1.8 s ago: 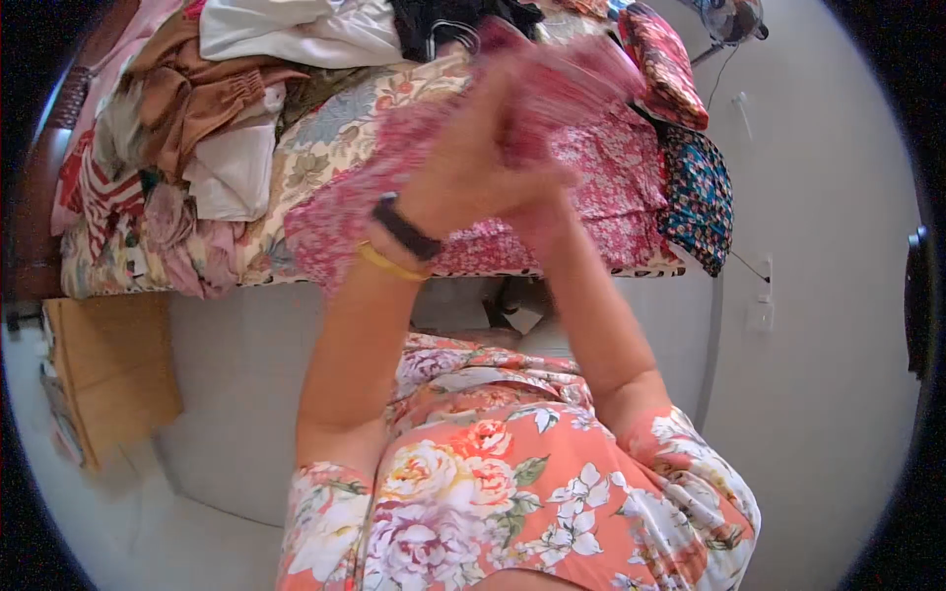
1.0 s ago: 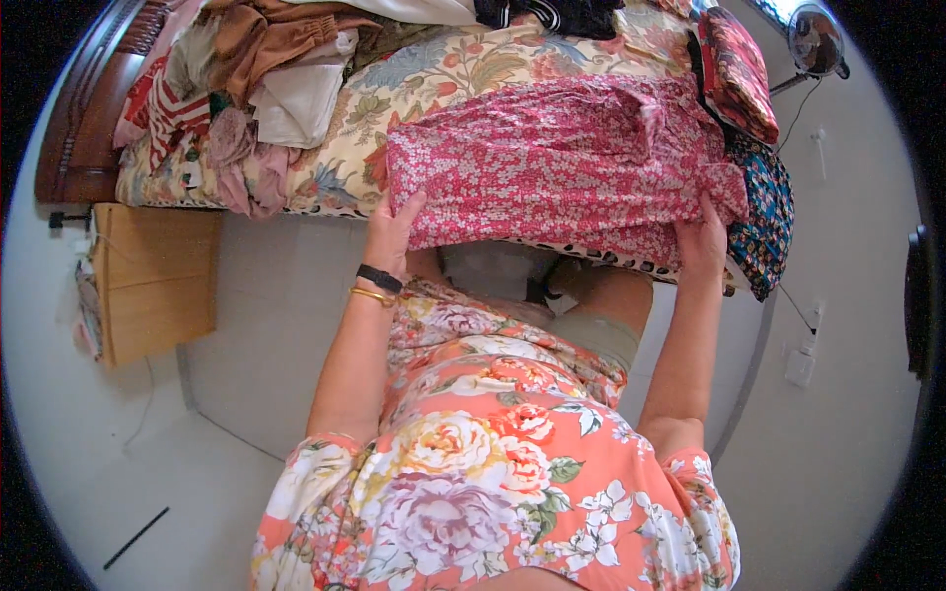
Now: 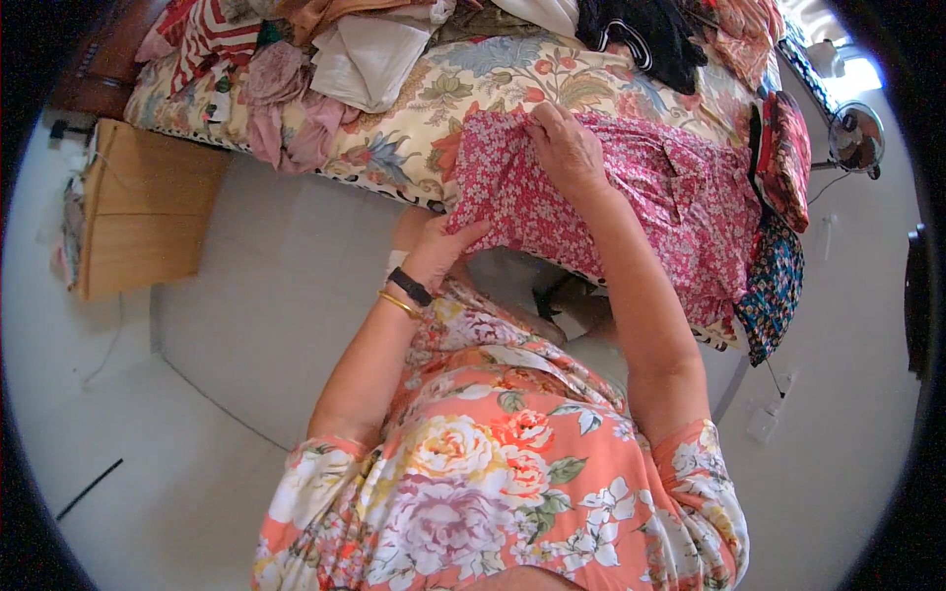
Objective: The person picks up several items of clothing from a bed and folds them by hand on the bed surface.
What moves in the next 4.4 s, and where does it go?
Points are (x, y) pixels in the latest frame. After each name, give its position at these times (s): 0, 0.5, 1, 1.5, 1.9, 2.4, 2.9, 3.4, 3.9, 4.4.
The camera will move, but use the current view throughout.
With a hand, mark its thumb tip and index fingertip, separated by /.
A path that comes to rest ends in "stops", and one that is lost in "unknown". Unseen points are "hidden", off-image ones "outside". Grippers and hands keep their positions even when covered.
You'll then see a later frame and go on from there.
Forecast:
pink floral garment: (603, 199) (619, 204) (624, 201) (598, 181) (591, 180) (618, 186) (618, 186) (607, 178) (608, 181) (593, 188)
left hand: (489, 224)/(489, 217) (479, 173)/(457, 174) (483, 120)/(473, 118) (433, 104)/(415, 116) (417, 126)/(403, 125) (536, 164)/(534, 129) (558, 199)/(557, 137) unknown
right hand: (529, 131)/(537, 120) (586, 163)/(600, 146) (679, 183)/(695, 177) (683, 195)/(695, 208) (712, 205)/(721, 216) (670, 282)/(694, 250) (703, 255)/(706, 263) (689, 180)/(698, 162) (723, 191)/(726, 180) (707, 172)/(712, 141)

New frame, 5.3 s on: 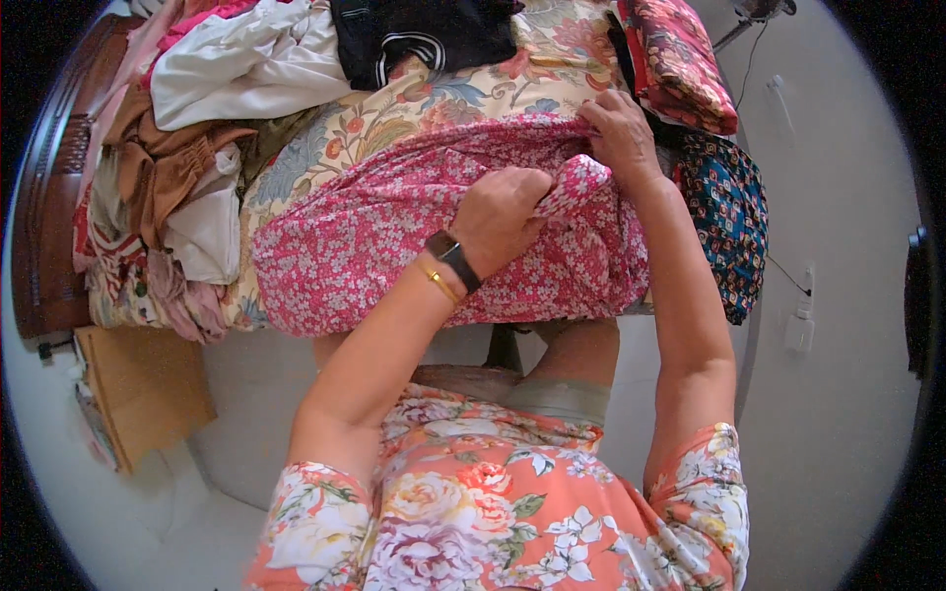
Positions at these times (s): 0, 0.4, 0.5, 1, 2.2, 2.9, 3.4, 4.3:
pink floral garment: (455, 222) (468, 262) (475, 251) (482, 249) (426, 248) (435, 242) (421, 233) (449, 232)
left hand: (541, 209)/(548, 180) (541, 189)/(533, 148) (547, 169)/(518, 115) (499, 219)/(477, 163) (401, 279)/(375, 230) (304, 265)/(292, 265) (225, 274)/(225, 262) (363, 221)/(352, 199)
right hand: (595, 129)/(584, 114) (647, 187)/(639, 176) (656, 189)/(650, 181) (547, 187)/(557, 149) (445, 237)/(452, 180) (420, 249)/(425, 196) (351, 263)/(359, 212) (571, 266)/(580, 261)

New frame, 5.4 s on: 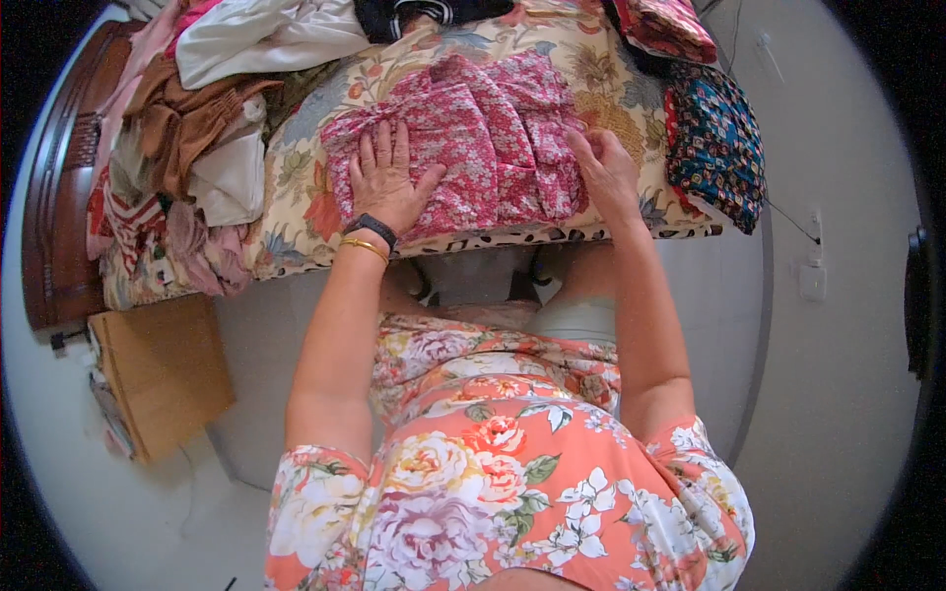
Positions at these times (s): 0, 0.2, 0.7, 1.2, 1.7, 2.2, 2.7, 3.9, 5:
pink floral garment: (458, 151) (465, 147) (464, 149) (435, 165) (448, 154) (454, 151) (474, 140) (495, 1) (486, 125)
left hand: (442, 168)/(402, 120) (450, 168)/(409, 119) (449, 163)/(408, 117) (428, 281)/(414, 260) (398, 234)/(389, 229) (378, 225)/(383, 213) (350, 172)/(340, 153) outside (435, 225)/(451, 186)
right hand: (575, 135)/(588, 148) (554, 118)/(569, 115) (531, 125)/(544, 97) (418, 155)/(416, 126) (381, 104)/(379, 84) (386, 251)/(388, 176) (403, 214)/(398, 183) outside (566, 220)/(553, 196)

